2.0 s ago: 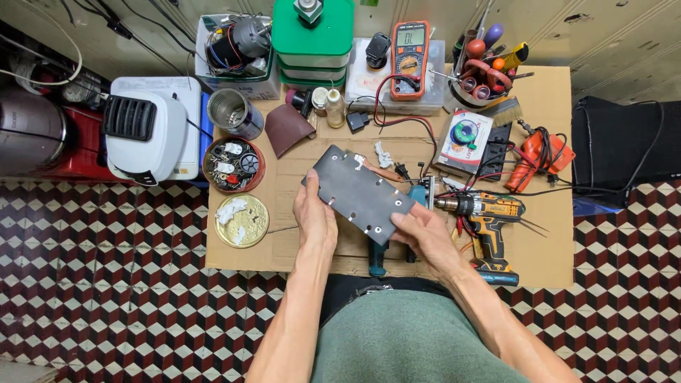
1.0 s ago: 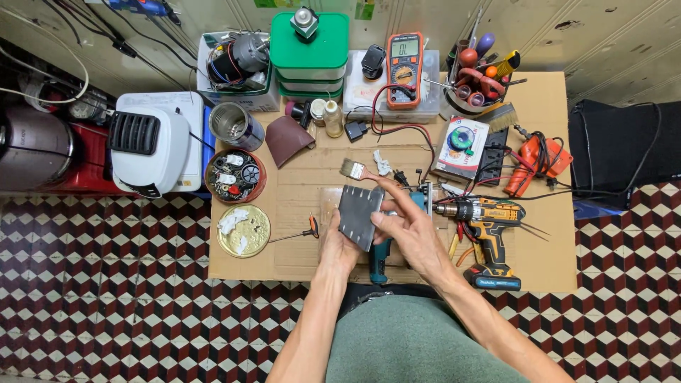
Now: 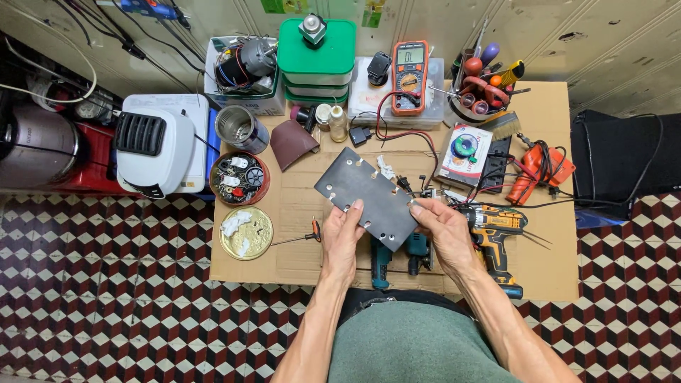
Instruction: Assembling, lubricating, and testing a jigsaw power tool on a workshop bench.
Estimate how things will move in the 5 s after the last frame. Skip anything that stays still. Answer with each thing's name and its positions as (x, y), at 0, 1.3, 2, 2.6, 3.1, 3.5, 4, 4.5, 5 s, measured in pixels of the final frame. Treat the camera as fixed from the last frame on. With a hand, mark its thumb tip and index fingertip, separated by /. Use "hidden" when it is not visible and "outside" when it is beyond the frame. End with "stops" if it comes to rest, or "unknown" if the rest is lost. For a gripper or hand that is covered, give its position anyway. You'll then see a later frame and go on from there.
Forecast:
dark gray notched base pad: (368, 198) (384, 195) (389, 209) (391, 211) (391, 213) (461, 203) (441, 233) (432, 232) (387, 222)
teal power sander: (399, 244) (399, 244) (399, 244) (399, 244) (399, 244) (403, 226) (411, 226) (402, 226) (356, 225)
left hand: (357, 203)/(363, 198) (389, 211)/(382, 192) (385, 207)/(385, 197) (375, 211)/(383, 209) (375, 215)/(381, 212) (374, 228)/(364, 218) (389, 254)/(368, 222) (382, 239)/(358, 222) (345, 240)/(341, 224)
right hand: (416, 211)/(409, 204) (396, 221)/(393, 206) (399, 224)/(392, 209) (407, 217)/(402, 212) (409, 215)/(404, 219) (474, 208)/(466, 205) (452, 235)/(442, 231) (446, 234)/(437, 233) (405, 229)/(399, 232)

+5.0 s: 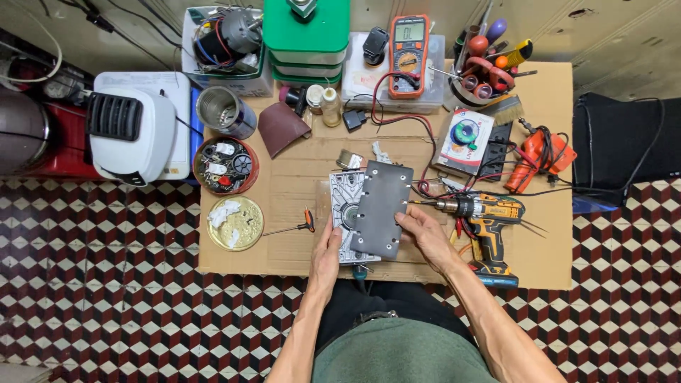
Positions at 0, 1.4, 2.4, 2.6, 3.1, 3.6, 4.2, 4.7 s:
dark gray notched base pad: (382, 210) (350, 217) (348, 214) (348, 215) (347, 213) (349, 213) stops
teal power sander: (350, 218) (320, 232) (322, 231) (322, 231) (323, 232) (305, 241) (277, 220) (275, 212)
left hand: (338, 229)/(334, 212) (344, 238)/(321, 214) (369, 254)/(322, 217) (378, 257)/(324, 217) (377, 257)/(324, 217) (375, 259)/(321, 220) (245, 228)/(238, 222) (245, 221)/(238, 214)
right hand: (400, 216)/(394, 219) (369, 226)/(367, 211) (369, 222)/(368, 213) (369, 222)/(367, 216) (369, 221)/(367, 217) (359, 223)/(366, 215) stops

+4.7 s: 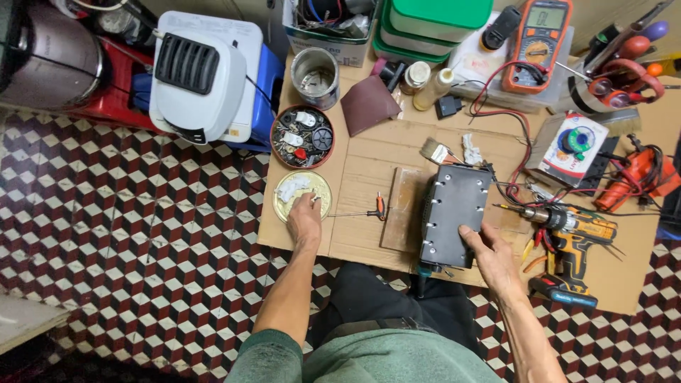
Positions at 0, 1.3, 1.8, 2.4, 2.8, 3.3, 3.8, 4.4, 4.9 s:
dark gray notched base pad: (455, 216) (466, 223) (466, 222) (467, 221) (469, 221) (469, 221) (468, 221) (470, 220) (476, 220)
teal power sander: (445, 226) (462, 231) (462, 230) (464, 229) (465, 229) (465, 229) (464, 229) (466, 228) hidden
left hand: (318, 202)/(311, 194) (493, 188)/(497, 181) (500, 189)/(497, 180) (496, 191)/(491, 182) (497, 190)/(492, 182) (491, 198)/(496, 178) (493, 190)/(492, 181) (492, 188)/(490, 179) (497, 190)/(494, 182)
right hand: (465, 230)/(468, 222) (469, 233)/(474, 221) (468, 233)/(474, 222) (479, 236)/(477, 225) (481, 234)/(475, 224) (479, 234)/(475, 224) (479, 233)/(475, 223) (479, 233)/(476, 221) (448, 247)/(505, 217)

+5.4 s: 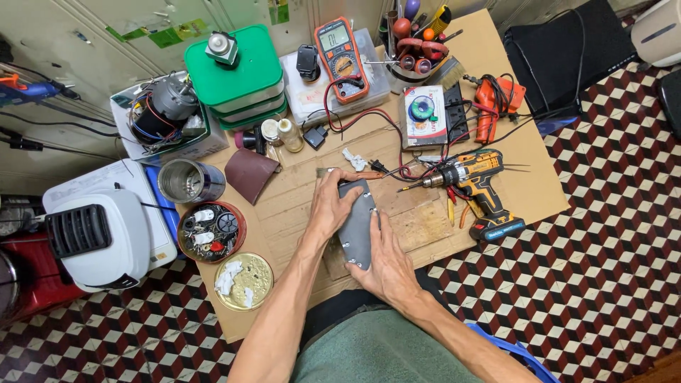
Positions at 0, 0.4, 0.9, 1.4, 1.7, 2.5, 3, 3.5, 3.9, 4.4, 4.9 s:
dark gray notched base pad: (358, 224) (358, 225) (355, 227) (348, 236) (349, 238) (353, 235) (359, 230) stops
teal power sander: hidden hidden (356, 236) (345, 250) (344, 252) (350, 246) (355, 244) stops
left hand: (360, 190)/(352, 178) (361, 192)/(352, 180) (296, 236)/(302, 233) (251, 309)/(240, 307) (255, 290)/(247, 287) (274, 261)/(273, 261) (337, 227)/(336, 223) (347, 273)/(346, 269) (349, 283)/(350, 280) stops
right hand: (349, 268)/(378, 212) (350, 269)/(376, 213) (352, 270)/(380, 214) (344, 280)/(369, 221) (344, 282)/(370, 222) (348, 278)/(377, 220) (353, 274)/(381, 216) (369, 256)/(378, 222) (378, 263)/(383, 235) (375, 280)/(385, 238) (376, 280)/(385, 240)

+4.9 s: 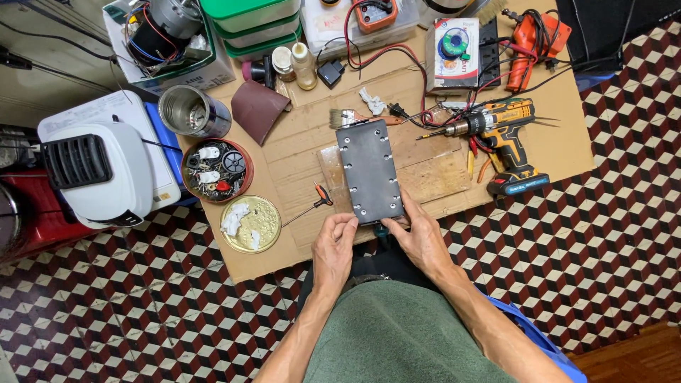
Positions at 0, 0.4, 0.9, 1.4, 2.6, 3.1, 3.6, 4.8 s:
left hand: (354, 222)/(354, 219) (356, 219)/(354, 215) (389, 209)/(387, 203) (388, 211)/(385, 205) (387, 213)/(383, 207) (389, 214)/(386, 208) (387, 214)/(387, 204) (250, 221)/(238, 222)
right hand: (384, 222)/(396, 183) (396, 214)/(400, 192) (396, 212)/(395, 193) (395, 211)/(392, 195) (391, 214)/(390, 197) (393, 214)/(391, 197) (395, 213)/(392, 197) (390, 219)/(394, 202)

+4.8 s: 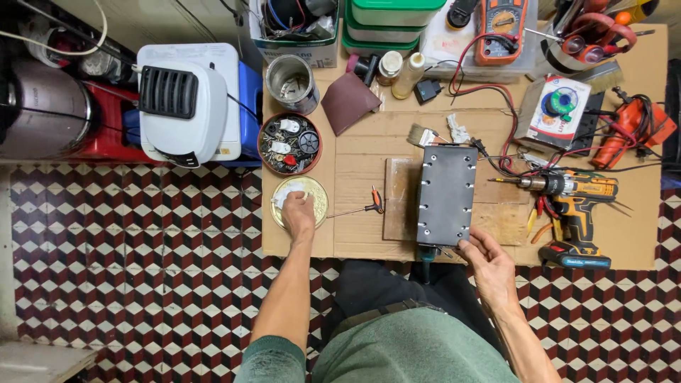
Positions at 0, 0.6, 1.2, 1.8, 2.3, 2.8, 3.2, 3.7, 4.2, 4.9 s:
orange and black cordless drill: (577, 198) (577, 198) (577, 198) (577, 198) (577, 198) (577, 198) (577, 198) (577, 198) (580, 200) (653, 231)
left hand: (311, 197)/(300, 194) (372, 173)/(369, 167) (444, 158)/(441, 152) (441, 159)/(432, 156) (445, 161)/(440, 155) (438, 159)/(425, 153) (438, 159)/(431, 155) (454, 176)/(437, 159) (452, 175)/(426, 158) (454, 176)/(427, 162)
right hand: (465, 243)/(469, 228) (466, 244)/(467, 228) (465, 243)/(464, 227) (465, 242)/(463, 227) (466, 242)/(465, 227) (466, 243)/(464, 227) (465, 243)/(464, 227) (466, 242)/(465, 227) (596, 221)/(601, 217) (637, 252)/(645, 247)

